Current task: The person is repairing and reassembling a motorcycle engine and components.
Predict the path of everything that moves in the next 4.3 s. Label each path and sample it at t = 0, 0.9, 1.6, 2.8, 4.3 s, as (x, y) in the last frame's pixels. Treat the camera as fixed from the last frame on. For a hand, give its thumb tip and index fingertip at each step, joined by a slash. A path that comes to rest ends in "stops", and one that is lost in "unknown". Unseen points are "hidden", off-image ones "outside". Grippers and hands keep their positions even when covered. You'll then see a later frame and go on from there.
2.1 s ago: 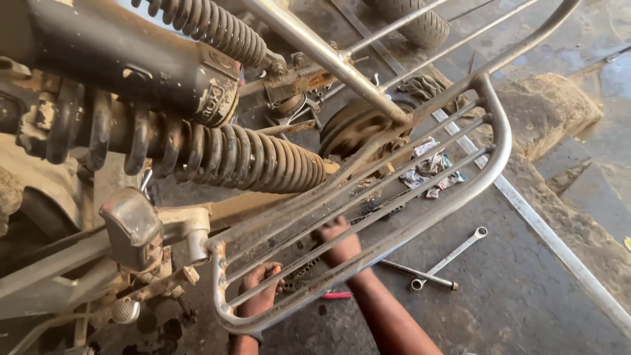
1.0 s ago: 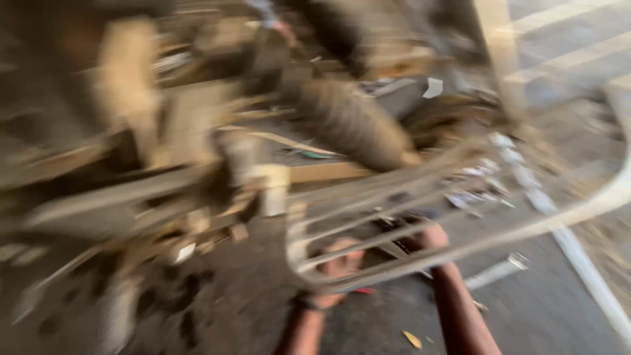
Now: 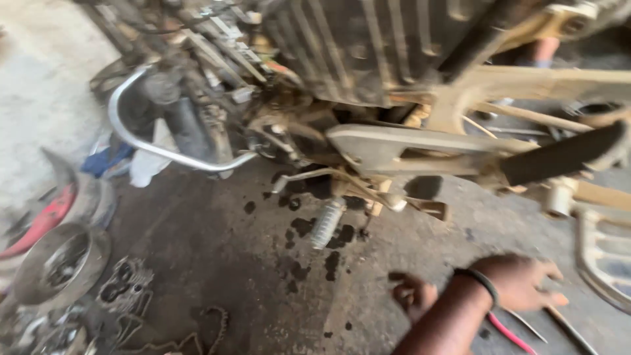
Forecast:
crumpled white rag: hidden outside (466, 246) (413, 230) (327, 223)
left hand: (557, 300)/(549, 274) (489, 263)/(484, 251) (459, 261)/(461, 245) (432, 237)/(426, 237) (317, 226)/(305, 215)
right hand: (393, 290)/(390, 274) outside outside (460, 260)/(458, 245) (497, 317)/(489, 306)

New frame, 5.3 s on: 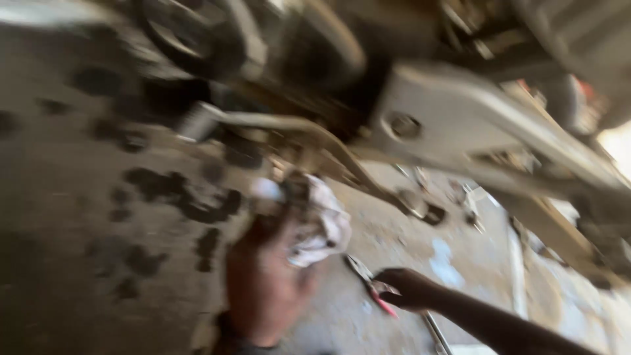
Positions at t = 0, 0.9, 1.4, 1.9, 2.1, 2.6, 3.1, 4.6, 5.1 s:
crumpled white rag: (314, 219) (286, 236) (315, 230) (320, 218) (321, 220) (322, 217) (315, 214) hidden hidden
left hand: (322, 245)/(298, 185) (313, 241)/(280, 199) (345, 233)/(313, 210) (337, 227)/(299, 203) (339, 223)/(302, 202) (351, 218)/(320, 200) (345, 212)/(311, 189) unknown
right hand: (382, 299)/(373, 285) (388, 309)/(381, 298) (446, 208)/(444, 205) (427, 182)/(434, 173) (428, 200)/(433, 187) (441, 235)/(432, 212) (437, 201)/(433, 193) unknown

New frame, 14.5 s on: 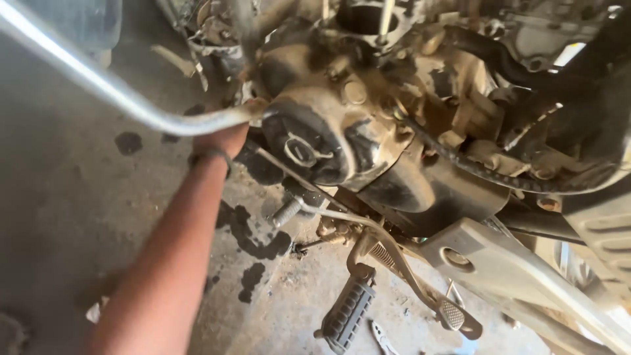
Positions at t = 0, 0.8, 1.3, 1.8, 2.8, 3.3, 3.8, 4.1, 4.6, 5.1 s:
steel T-handle socket wrench: (288, 172) (209, 171) (267, 266) (277, 268) (289, 228) stops
long steel T-handle socket wrench: hidden hidden hidden hidden (342, 275) (294, 300) (217, 167) (251, 185) (261, 192) (257, 183)
left hand: (251, 106)/(237, 111) (187, 99)/(177, 112) (261, 217)/(251, 214) (288, 217)/(274, 218) (334, 328)/(335, 327) outside (227, 114)/(231, 114) (201, 134)/(225, 127) (211, 174)/(225, 159) (206, 142)/(200, 150)

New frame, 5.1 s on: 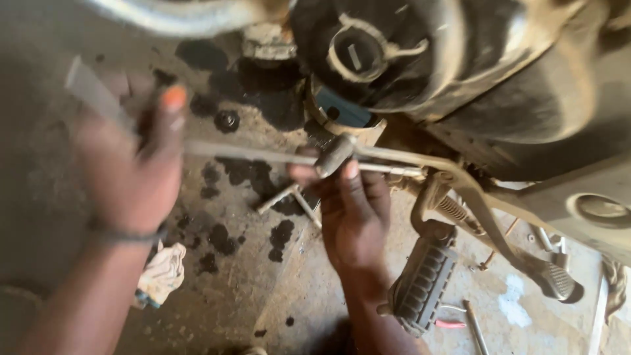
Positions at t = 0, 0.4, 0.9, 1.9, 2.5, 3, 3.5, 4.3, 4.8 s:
long steel T-handle socket wrench: (258, 155) (273, 115) (296, 108) (312, 104) (315, 103) (311, 101) (313, 99) (260, 86) hidden
left hand: (169, 94)/(162, 107) (203, 53)/(192, 37) (234, 63)/(228, 65) (234, 16)/(248, 35) outside/(239, 28) (221, 18)/(238, 27) (222, 8)/(233, 7) (290, 27)/(287, 59) (267, 26)/(259, 33)
right hand: (353, 167)/(331, 159) (365, 147)/(346, 132) (386, 147)/(371, 130) (369, 161)/(374, 128) (350, 167)/(373, 127) (341, 171)/(375, 130) (343, 178)/(366, 134) (259, 106)/(263, 95) (242, 65)/(217, 79)

